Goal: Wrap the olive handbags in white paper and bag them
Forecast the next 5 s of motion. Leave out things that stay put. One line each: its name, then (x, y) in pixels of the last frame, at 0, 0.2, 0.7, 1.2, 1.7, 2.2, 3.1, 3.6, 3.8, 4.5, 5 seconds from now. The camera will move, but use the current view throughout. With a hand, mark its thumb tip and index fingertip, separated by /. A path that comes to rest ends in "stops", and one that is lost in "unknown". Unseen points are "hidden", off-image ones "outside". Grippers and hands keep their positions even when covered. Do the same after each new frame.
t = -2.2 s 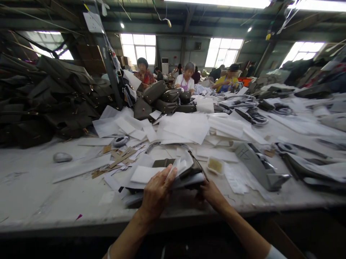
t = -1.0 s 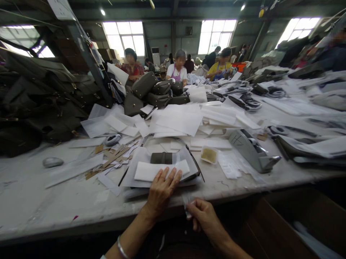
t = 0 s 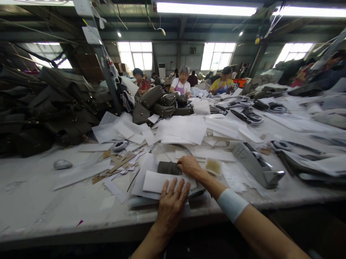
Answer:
translucent white paper strip: (181, 167) (183, 170) (185, 172) (185, 170) (186, 170) (187, 170) (187, 185) (190, 190) (191, 190) (187, 186) (188, 183)
left hand: (184, 196)/(190, 184) (185, 196)/(190, 184) (187, 197)/(191, 186) (186, 196)/(191, 185) (186, 196)/(191, 185) (186, 196)/(191, 186) (178, 196)/(186, 183) (181, 196)/(189, 192) (183, 196)/(191, 189) (188, 197)/(190, 193) (183, 186)/(186, 190)
right hand: (179, 164)/(178, 165) (183, 165)/(180, 165) (184, 166)/(182, 167) (184, 165)/(181, 163) (186, 166)/(182, 164) (185, 165)/(184, 165) (192, 201)/(185, 204) (194, 210)/(186, 212) (196, 218)/(191, 220) (186, 183)/(185, 187) (187, 178)/(187, 182)

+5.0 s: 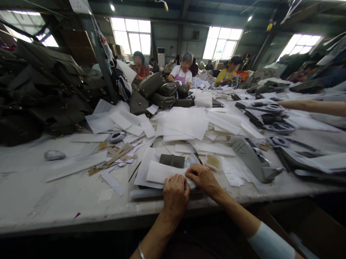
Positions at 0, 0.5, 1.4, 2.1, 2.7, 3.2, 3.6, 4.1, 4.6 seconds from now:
translucent white paper strip: (189, 178) (190, 176) (190, 171) stops
piece of clear tape: hidden hidden hidden (278, 171) (200, 171) (191, 171) (186, 171) (188, 170) hidden
left hand: (184, 181)/(186, 185) (193, 192)/(195, 183) (192, 190)/(195, 181) (192, 189)/(195, 182) (192, 192)/(195, 182) (192, 192)/(194, 180) (192, 191)/(194, 181) (192, 191)/(194, 182) (189, 191)/(192, 187)
right hand: (188, 173)/(187, 177) (188, 171)/(188, 172) (267, 158)/(267, 163) (283, 176)/(292, 185) (207, 176)/(207, 178) unknown

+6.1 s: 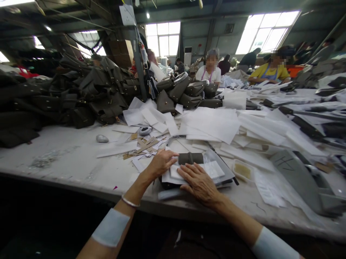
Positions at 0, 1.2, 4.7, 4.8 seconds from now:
translucent white paper strip: hidden hidden (166, 193) (176, 186)
left hand: (177, 161)/(179, 157) (174, 185)/(180, 178) unknown
right hand: (181, 186)/(177, 170) (186, 181)/(177, 173) (171, 187)/(164, 185) (176, 162)/(174, 162)

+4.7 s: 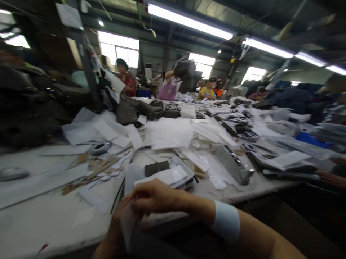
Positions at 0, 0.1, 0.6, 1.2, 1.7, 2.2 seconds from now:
translucent white paper strip: (129, 219) (140, 206) (144, 194) stops
right hand: (135, 210)/(125, 210) (140, 178)/(137, 179) (144, 153)/(143, 152) (147, 143)/(147, 136) (137, 166)/(136, 163) (138, 159)/(139, 158)

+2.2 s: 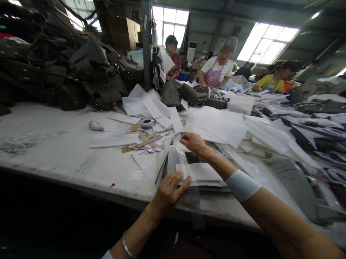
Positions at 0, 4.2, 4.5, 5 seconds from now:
olive handbag with white padding sheets: (197, 170) (197, 170) (201, 163) (203, 162)
left hand: (181, 183)/(191, 179) (192, 180)/(197, 173) stops
right hand: (181, 142)/(181, 142) (184, 138)/(188, 139) (186, 137)/(191, 137) (193, 156)/(195, 153)

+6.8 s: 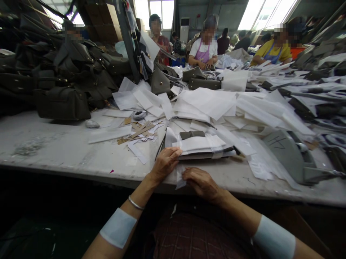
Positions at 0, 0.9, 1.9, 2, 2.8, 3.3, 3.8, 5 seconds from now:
translucent white paper strip: (180, 169) (179, 154) (178, 149) (178, 148) (180, 149) stops
left hand: (177, 159)/(184, 153) (177, 165)/(184, 159) (184, 170)/(184, 162) (185, 166)/(184, 161) (181, 156)/(183, 154) (185, 164)/(186, 154) stops
right hand: (189, 179)/(184, 180) (186, 164)/(179, 166) (185, 162)/(179, 163) (183, 159)/(179, 161) (183, 150)/(183, 152) (183, 149)/(183, 151) (281, 137)/(278, 138) unknown

